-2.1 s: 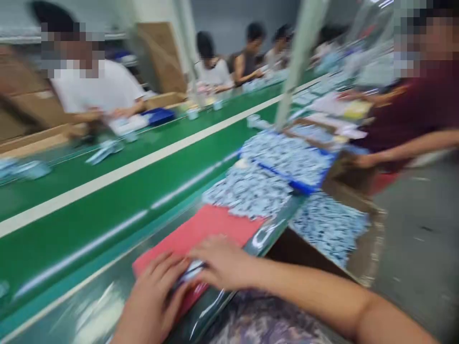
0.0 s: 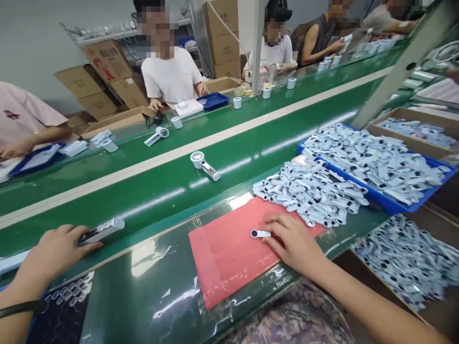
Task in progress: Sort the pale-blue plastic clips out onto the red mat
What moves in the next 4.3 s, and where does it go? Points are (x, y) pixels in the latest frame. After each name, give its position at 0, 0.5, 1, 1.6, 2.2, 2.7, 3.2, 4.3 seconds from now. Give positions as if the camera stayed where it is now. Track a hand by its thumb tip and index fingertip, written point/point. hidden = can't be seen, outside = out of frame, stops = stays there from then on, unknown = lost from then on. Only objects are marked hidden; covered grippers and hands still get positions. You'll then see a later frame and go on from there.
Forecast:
pale-blue handheld fan body: hidden (248, 247) (240, 245) (256, 264) (201, 169) (234, 156) stops
pale-blue handheld fan body: hidden hidden hidden hidden (62, 240) (90, 227) (113, 216) (233, 258)
pale-blue clip with black button: (261, 234) (260, 233) (246, 238) (253, 249) hidden hidden hidden hidden
pale-blue clip with black button: hidden hidden hidden hidden hidden (255, 209) (261, 236) (245, 248)
right hand: (267, 237)/(265, 232) (269, 237)/(264, 236) (254, 235)/(253, 238) (256, 256)/(245, 241) (267, 198)/(266, 191) (255, 210)/(250, 208) (264, 236)/(262, 234) (250, 248)/(248, 244)

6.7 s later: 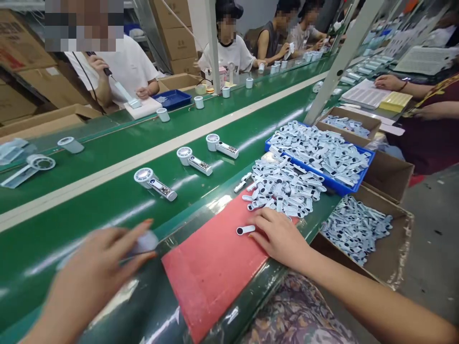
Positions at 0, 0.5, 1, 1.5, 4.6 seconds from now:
pale-blue handheld fan body: (133, 246) (214, 256) (209, 260) (212, 260) (180, 171)
pale-blue clip with black button: (246, 229) (244, 232) (223, 257) (219, 261) hidden
left hand: (175, 250)/(178, 227) (216, 267)/(211, 250) (215, 262)/(222, 251) (211, 264)/(219, 257) unknown
right hand: (252, 231)/(247, 224) (249, 237)/(249, 236) (228, 259)/(232, 260) (226, 257)/(225, 259) unknown

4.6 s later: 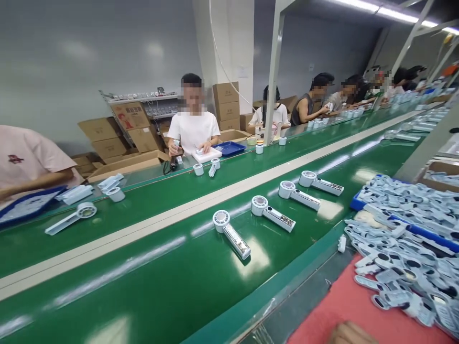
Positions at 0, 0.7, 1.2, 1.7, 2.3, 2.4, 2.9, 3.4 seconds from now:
pale-blue handheld fan body: hidden hidden outside outside outside outside outside (230, 239)

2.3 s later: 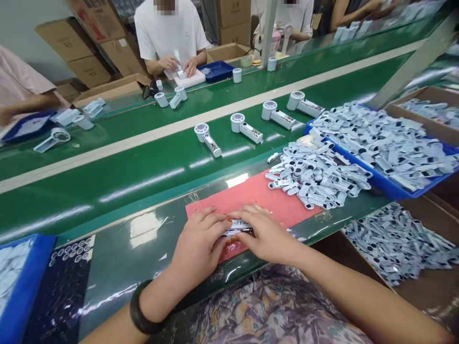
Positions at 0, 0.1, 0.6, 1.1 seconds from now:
pale-blue handheld fan body: (229, 227) (231, 226) (227, 228) (179, 149)
left hand: (227, 234)/(234, 225) (226, 232)/(234, 225) (228, 236)/(234, 226) (167, 143)/(182, 142)
right hand: (238, 233)/(229, 218) (239, 230)/(229, 217) (236, 233)/(230, 217) (235, 229)/(238, 213)

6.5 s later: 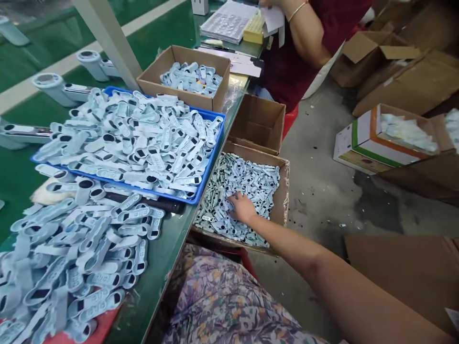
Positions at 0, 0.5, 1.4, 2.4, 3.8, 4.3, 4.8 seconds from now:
handful of pale-blue clips: (235, 204) (276, 200) outside outside stops
right hand: (229, 200)/(230, 195) (270, 186)/(272, 175) outside outside outside (79, 25)/(93, 28) outside/(24, 25)

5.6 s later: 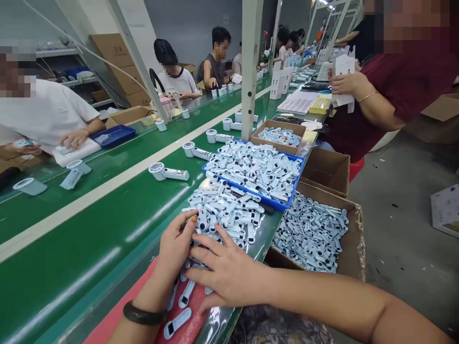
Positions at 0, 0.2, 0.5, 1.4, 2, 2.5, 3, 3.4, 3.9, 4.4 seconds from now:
handful of pale-blue clips: (188, 268) (199, 240) (211, 220) (210, 230) stops
pale-blue clip with round hole: hidden hidden hidden hidden (192, 203) (198, 197) (194, 194) (190, 193) (201, 199) (208, 203)
small black round button: hidden hidden hidden hidden hidden hidden (249, 111) (224, 139) (207, 190) (210, 198)
left hand: (195, 217)/(196, 213) (200, 207)/(200, 206) (203, 203)/(204, 203) (197, 194)/(196, 188) (202, 200)/(202, 190) (197, 196)/(198, 193) (193, 193)/(192, 188) (190, 192)/(193, 189) (201, 199)/(204, 192) (209, 203)/(211, 197)
right hand: (197, 310)/(187, 269) (205, 256)/(200, 236) (221, 210)/(216, 206) (255, 233)/(255, 211) (231, 210)/(229, 206) (238, 151)/(237, 144) (250, 112)/(250, 114) (225, 137)/(226, 143) (212, 190)/(211, 194) (211, 193)/(222, 199)

